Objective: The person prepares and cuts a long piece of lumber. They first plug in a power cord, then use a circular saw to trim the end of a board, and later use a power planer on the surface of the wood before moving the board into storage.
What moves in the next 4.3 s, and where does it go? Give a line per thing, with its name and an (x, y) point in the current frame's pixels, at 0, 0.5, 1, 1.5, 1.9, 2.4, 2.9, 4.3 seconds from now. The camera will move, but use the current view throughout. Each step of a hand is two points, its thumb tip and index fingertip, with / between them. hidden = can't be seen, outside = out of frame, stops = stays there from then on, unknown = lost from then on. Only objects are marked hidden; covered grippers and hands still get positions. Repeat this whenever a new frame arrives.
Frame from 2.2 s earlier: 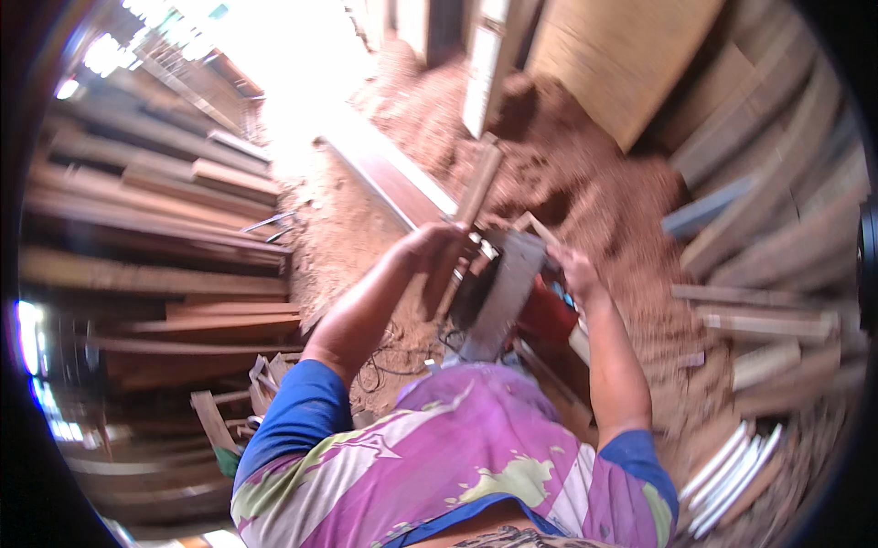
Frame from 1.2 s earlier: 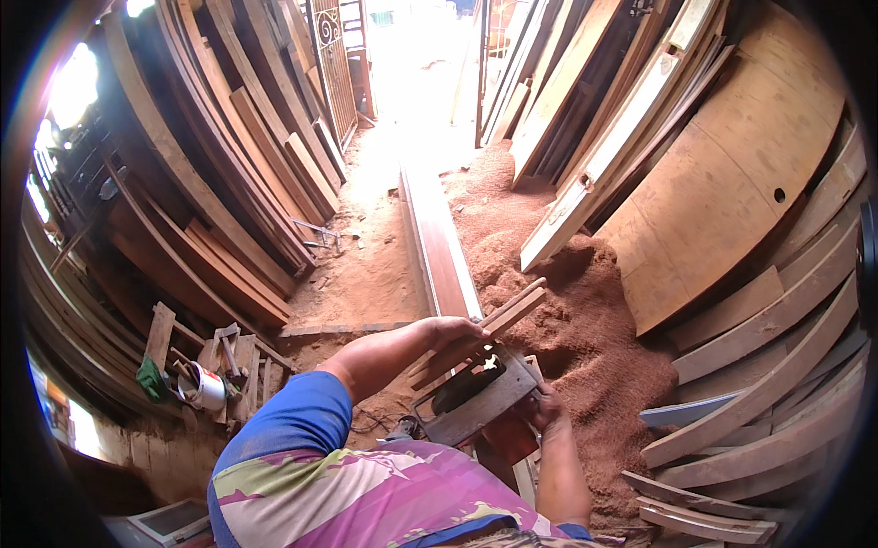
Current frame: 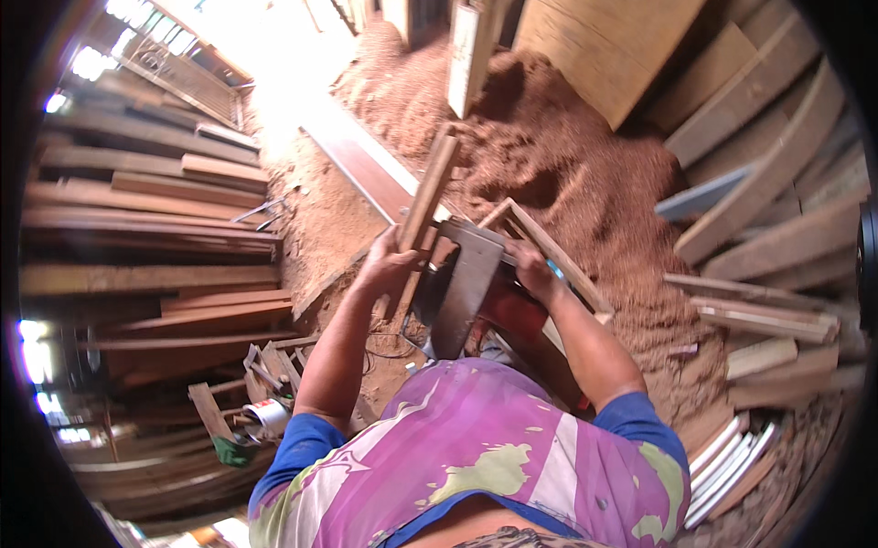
red circular saw with wooden guide fence: (473, 288) (454, 300) (452, 308) (457, 292) (452, 290) (463, 295) (487, 278) (538, 230)
metal try square with red handle: (586, 401) (586, 401) (586, 401) (586, 401) (586, 401) (616, 416) (604, 348) (274, 364)
left hand: (421, 251)/(417, 229) (408, 253)/(406, 231) (402, 254)/(410, 232) (415, 239)/(411, 228) (397, 241)/(400, 232) (422, 239)/(419, 228) (434, 245)/(425, 229) (310, 358)/(316, 357)
right hand: (513, 255)/(497, 244) (476, 262)/(464, 275) (472, 272)/(465, 276) (475, 270)/(475, 253) (480, 274)/(474, 253) (566, 405)/(592, 393) (594, 349)/(608, 335) (540, 229)/(578, 212)

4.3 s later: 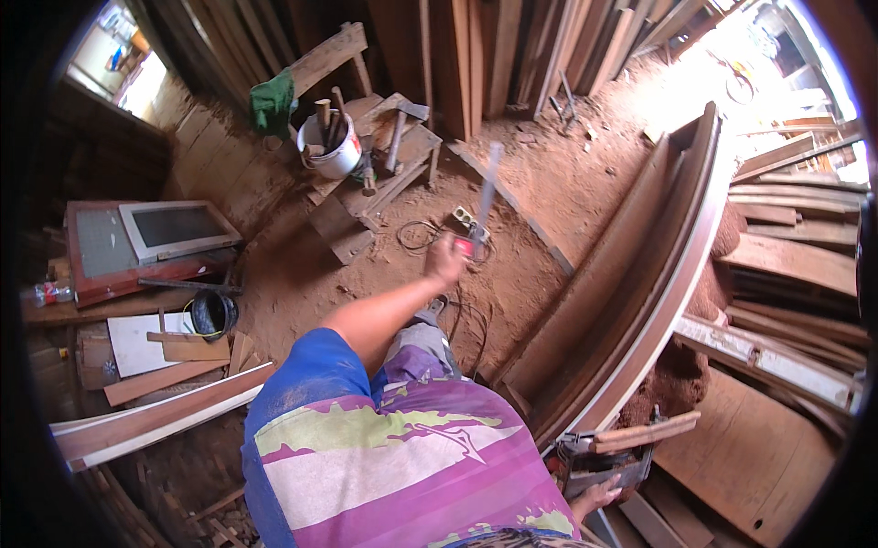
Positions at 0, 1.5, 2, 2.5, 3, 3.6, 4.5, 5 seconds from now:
red circular saw with wooden guide fence: (610, 463) (597, 455) (582, 404) (571, 448) outside outside outside outside
left hand: (466, 244)/(465, 248) (626, 423)/(638, 394) (612, 370)/(615, 361) (607, 393)/(601, 386) (520, 457)/(517, 446) (417, 479)/(418, 466) (458, 522)/(473, 520) (463, 522)/(477, 519)
right hand: (617, 473)/(621, 485) (590, 482)/(591, 478) (584, 430)/(585, 419) (579, 497)/(587, 471) outside outside outside outside

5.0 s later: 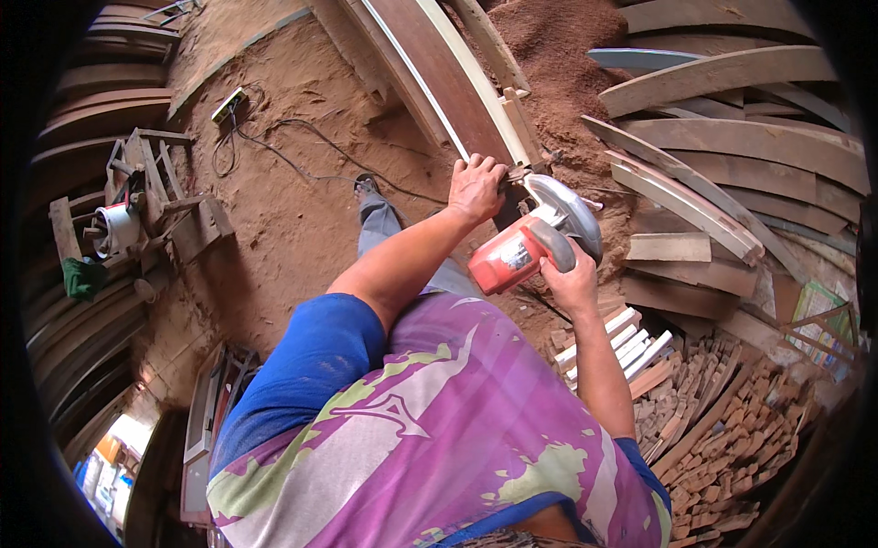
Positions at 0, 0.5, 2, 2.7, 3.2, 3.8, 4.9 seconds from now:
red circular saw with wooden guide fence: (532, 236) (531, 233) (508, 204) (495, 187) (457, 157) (472, 154) (489, 159)
left hand: (502, 196)/(505, 174) (501, 192)/(504, 172) (480, 167)/(481, 145) (462, 146)/(463, 126) (412, 109)/(418, 93) (433, 113)/(433, 99) (454, 124)/(455, 100)
right hand: (544, 261)/(553, 236) (544, 260)/(553, 234) (517, 229)/(529, 205) (501, 212)/(504, 193) (473, 178)/(474, 157) (470, 176)/(473, 142) (488, 176)/(501, 155)

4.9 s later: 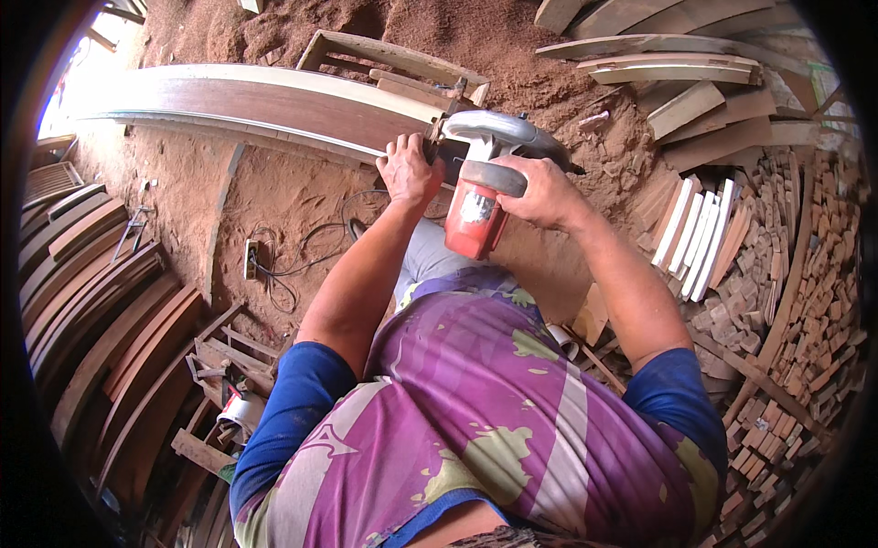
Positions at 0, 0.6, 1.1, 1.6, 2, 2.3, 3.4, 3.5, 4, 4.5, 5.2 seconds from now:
red circular saw with wooden guide fence: (487, 171) (468, 161) (462, 158) (457, 152) (421, 139) (403, 134) (294, 114) (286, 111) (240, 110) (208, 109) (172, 99)
left hand: (437, 159)/(421, 139) (418, 150)/(403, 131) (416, 151)/(400, 132) (409, 145)/(393, 129) (382, 139)/(365, 120) (368, 131)/(350, 118) (275, 117)/(263, 106) (269, 116)/(256, 105) (233, 111)/(223, 101) (204, 112)/(198, 105) (172, 108)/(169, 98)
right hand: (498, 196)/(494, 167) (475, 186)/(472, 151) (476, 185)/(473, 151) (468, 177)/(461, 144) (429, 164)/(425, 131) (404, 156)/(400, 127) (269, 128)/(277, 104) (261, 126)/(270, 103) (213, 117)/(222, 102) (178, 120)/(180, 104) (147, 112)/(157, 95)

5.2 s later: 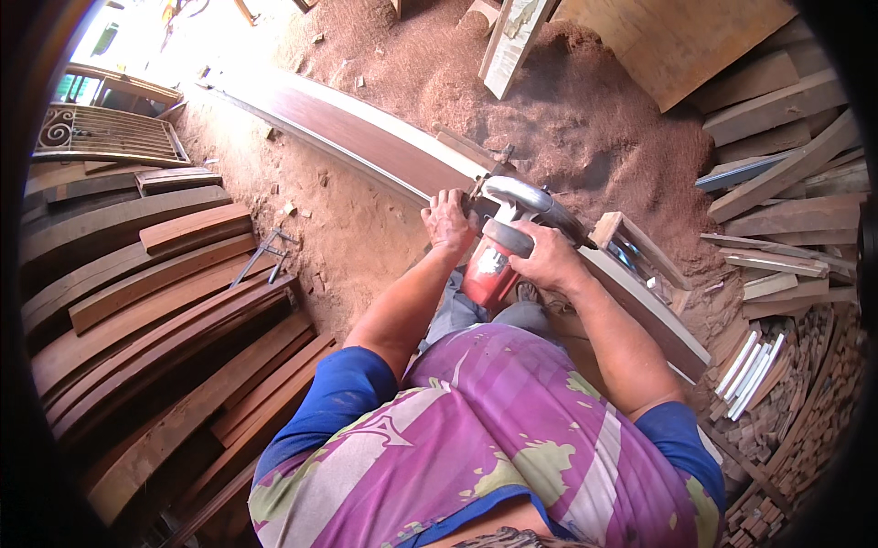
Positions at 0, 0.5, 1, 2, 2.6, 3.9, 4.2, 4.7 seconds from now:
red circular saw with wooden guide fence: (510, 230) (467, 200) (428, 174) (350, 136) (315, 115) (253, 89) (243, 85) (229, 74)
left hand: (471, 214)/(463, 196) (435, 189)/(426, 171) (401, 169)/(393, 152) (337, 135)/(331, 121) (308, 118)/(303, 106) (255, 96)/(252, 86) (246, 91)/(243, 82) (236, 81)/(234, 73)
right hand: (515, 256)/(514, 228) (467, 218)/(467, 196) (421, 186)/(424, 167) (329, 142)/(333, 124) (293, 121)/(302, 104) (226, 91)/(238, 79) (220, 87)/(229, 74) (209, 78)/(219, 66)

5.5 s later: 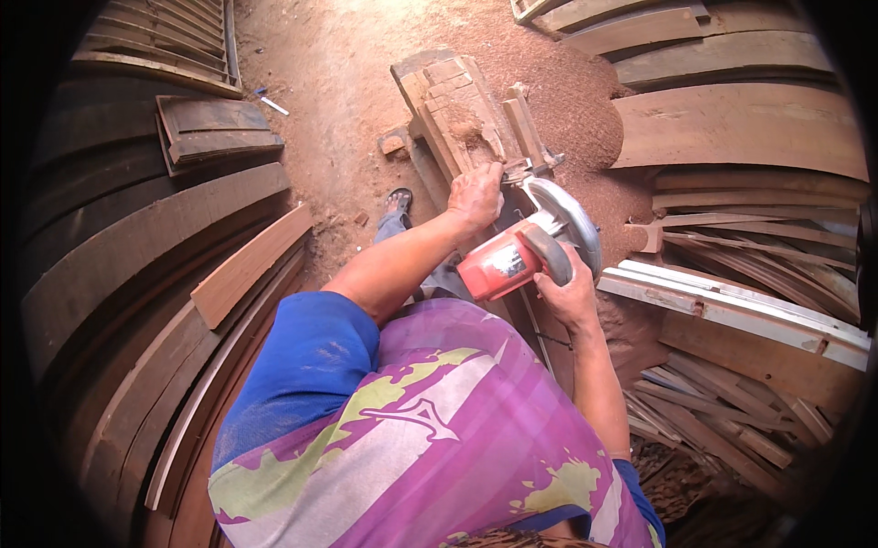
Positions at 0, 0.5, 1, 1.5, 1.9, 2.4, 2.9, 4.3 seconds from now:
red circular saw with wooden guide fence: (528, 242) (525, 231) (517, 210) (512, 189) (484, 132) (583, 378) (459, 451) (444, 443)
left hand: (500, 195)/(497, 174) (495, 183)/(492, 166) (487, 164)/(484, 146) (477, 145)/(476, 127) (443, 87)/(440, 70) (535, 172)/(545, 144) (566, 313)/(582, 300) (589, 438)/(594, 433)
right hand: (540, 277)/(545, 246) (537, 264)/(542, 233) (531, 241)/(535, 211) (520, 215)/(526, 186) (498, 172)/(506, 146) (576, 402)/(583, 398) (466, 459)/(465, 458) (438, 451)/(436, 449)

